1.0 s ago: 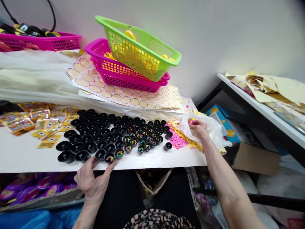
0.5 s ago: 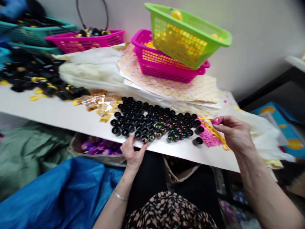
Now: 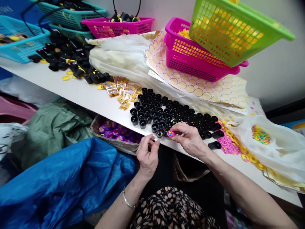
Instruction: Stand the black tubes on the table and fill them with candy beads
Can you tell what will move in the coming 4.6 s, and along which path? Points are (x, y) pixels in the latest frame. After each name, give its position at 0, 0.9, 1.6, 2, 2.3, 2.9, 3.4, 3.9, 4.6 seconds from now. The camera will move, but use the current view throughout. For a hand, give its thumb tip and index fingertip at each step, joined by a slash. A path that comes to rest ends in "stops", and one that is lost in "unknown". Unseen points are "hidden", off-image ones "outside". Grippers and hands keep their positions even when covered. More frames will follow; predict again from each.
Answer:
small pink scoop cap: (171, 134) (175, 141) (182, 131) (173, 123) (170, 122) (257, 124) (261, 126) (266, 128) (170, 122)
left hand: (158, 141)/(152, 135) (141, 131)/(153, 132) (163, 128)/(166, 123) (168, 134)/(169, 124) (169, 135)/(171, 124) (142, 130)/(143, 124) (152, 130)/(146, 125) (156, 130)/(150, 125) (146, 133)/(143, 128)
right hand: (171, 135)/(170, 136) (174, 146)/(173, 141) (181, 136)/(180, 132) (175, 124)/(173, 126) (174, 125)/(172, 126) (251, 124)/(255, 122) (244, 128)/(245, 128) (263, 130)/(267, 129) (172, 123)/(169, 127)

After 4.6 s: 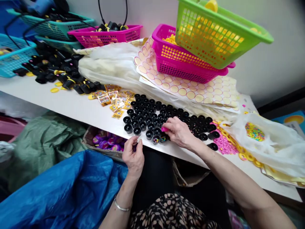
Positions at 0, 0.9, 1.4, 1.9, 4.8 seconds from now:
small pink scoop cap: (164, 128) (249, 124) (244, 124) (256, 125) (254, 124)
left hand: (140, 142)/(137, 137) (120, 131)/(117, 128) (124, 116)/(126, 114) unknown
right hand: (166, 129)/(165, 133) (237, 124)/(241, 120) (240, 127)/(240, 127) (254, 126)/(260, 126) (246, 128)/(250, 124)

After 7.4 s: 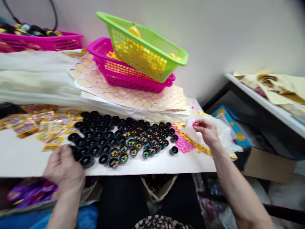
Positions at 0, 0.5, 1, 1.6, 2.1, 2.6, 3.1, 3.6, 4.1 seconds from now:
small pink scoop cap: (195, 124) (133, 139) hidden hidden (199, 128) stops
black tube with candy beads: hidden hidden hidden hidden hidden hidden (135, 175) (156, 195) (149, 197)
right hand: (193, 127)/(195, 124) (132, 142)/(130, 145) (129, 143)/(129, 144) (192, 130)/(194, 128) (130, 136)/(128, 136) (129, 136)/(127, 133) (142, 180)/(135, 178) (172, 168)/(159, 181) (166, 165)/(158, 175)

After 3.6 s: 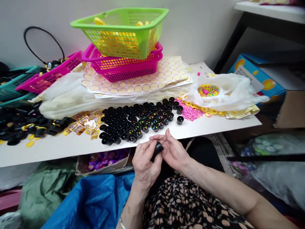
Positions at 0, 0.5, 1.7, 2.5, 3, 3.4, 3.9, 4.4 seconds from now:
black tube with candy beads: (158, 148) (154, 151) (157, 160) (155, 156) stops
left hand: (158, 151)/(160, 140) (160, 156)/(153, 144) (162, 168)/(160, 157) (159, 162)/(159, 153) (158, 160)/(159, 152) (158, 159)/(159, 151) (156, 158)/(157, 151) (158, 159)/(157, 150)
right hand: (168, 128)/(157, 138) (168, 130)/(159, 136) (139, 120)/(136, 123) (131, 122)/(132, 125) (136, 106)/(137, 107) (131, 116)/(135, 117) (139, 114)/(129, 114) (140, 122)/(137, 123)

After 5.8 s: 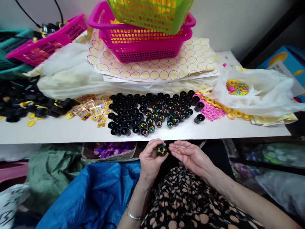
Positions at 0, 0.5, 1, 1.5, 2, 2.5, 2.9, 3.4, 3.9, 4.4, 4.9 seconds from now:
black tube with candy beads: (162, 150) (147, 131) (145, 103) (145, 102) (143, 101) (143, 102) (143, 103) (142, 103) (141, 100) hidden hidden
left hand: (168, 154)/(163, 143) (155, 136)/(148, 125) (149, 106)/(147, 98) (150, 104)/(147, 98) (149, 104)/(146, 100) (147, 105)/(146, 102) (147, 107)/(147, 101) (145, 106)/(144, 100) (149, 104)/(147, 100) (149, 109)/(148, 104) (184, 165)/(182, 160)
right hand: (178, 150)/(176, 143) (181, 146)/(179, 150) (182, 152)/(182, 156) (182, 150)/(183, 156) (180, 149)/(179, 152) (181, 148)/(182, 153) (179, 150)/(179, 152) (179, 151)/(180, 154) (180, 151)/(181, 154) (181, 151)/(182, 155) (162, 104)/(164, 106)

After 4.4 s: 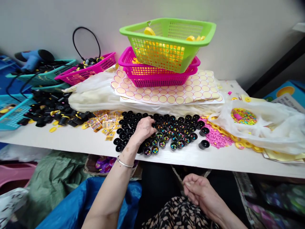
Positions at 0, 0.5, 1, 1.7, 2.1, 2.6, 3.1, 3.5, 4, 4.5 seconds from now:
left hand: (156, 129)/(156, 124) (187, 197)/(185, 191) (192, 204)/(190, 203) (191, 202)/(189, 202) (192, 202)/(189, 201) (192, 202)/(189, 201) (192, 202)/(189, 202) (190, 200)/(189, 200) (192, 200)/(191, 202) (214, 160)/(210, 154)
right hand: (184, 180)/(185, 185) (168, 128)/(170, 129) (158, 126)/(160, 129) (158, 128)/(161, 130) (155, 125)/(157, 127) (158, 141)/(157, 144) (153, 140)/(152, 139) (159, 134)/(157, 132) (248, 161)/(249, 161) (277, 133)/(271, 131)

